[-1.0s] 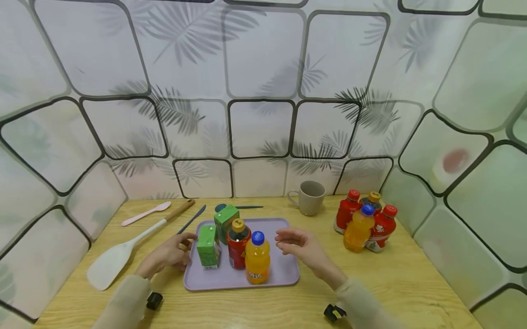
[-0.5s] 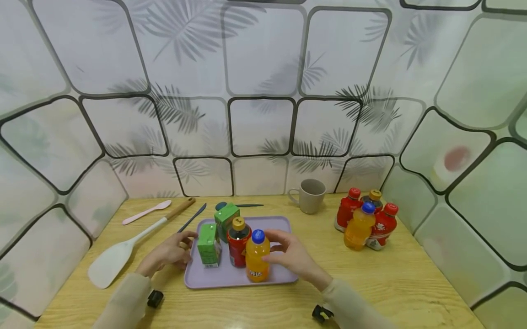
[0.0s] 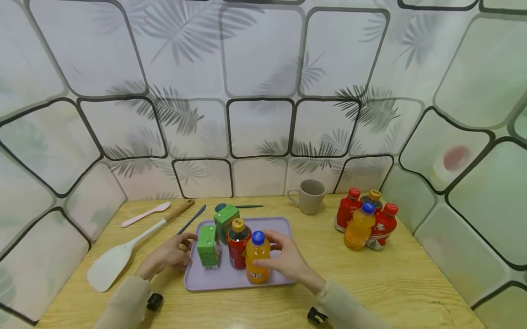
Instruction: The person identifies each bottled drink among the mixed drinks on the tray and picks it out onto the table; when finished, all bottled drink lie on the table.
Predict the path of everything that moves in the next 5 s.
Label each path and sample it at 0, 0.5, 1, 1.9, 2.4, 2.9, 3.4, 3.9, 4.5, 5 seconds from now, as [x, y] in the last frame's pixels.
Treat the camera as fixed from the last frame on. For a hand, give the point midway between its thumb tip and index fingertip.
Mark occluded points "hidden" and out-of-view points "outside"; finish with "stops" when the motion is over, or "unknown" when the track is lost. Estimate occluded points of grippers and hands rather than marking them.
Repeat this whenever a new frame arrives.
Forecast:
orange soda bottle with blue cap: [258, 260] [263, 256] [275, 247] [302, 231] [312, 224] [319, 218] [324, 213] [326, 213] stops
right hand: [254, 246] [260, 242] [272, 233] [301, 217] [312, 210] [318, 204] [324, 201] [326, 200] [328, 196] [330, 195]

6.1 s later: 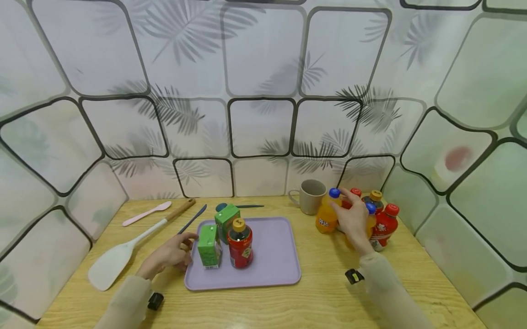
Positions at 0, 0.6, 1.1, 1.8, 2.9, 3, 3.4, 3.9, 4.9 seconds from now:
red-labeled tea bottle with yellow cap: [240, 245] [240, 245] [240, 245] [240, 245] [246, 245] [251, 244] [276, 241] [309, 232] [333, 230]
right hand: [335, 195] [307, 210] [280, 231] [257, 235] [247, 232] [251, 232] [280, 227] [312, 221] [336, 219]

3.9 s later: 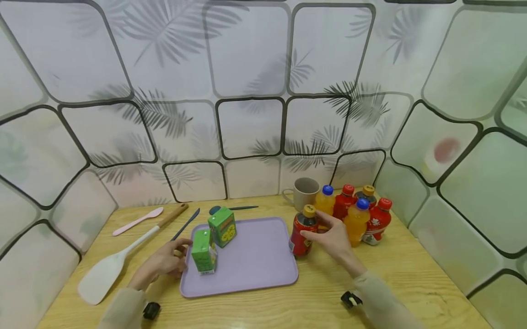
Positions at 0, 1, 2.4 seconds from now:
red-labeled tea bottle with yellow cap: [304, 231] [328, 228] [333, 227]
right hand: [306, 220] [330, 216] [337, 213]

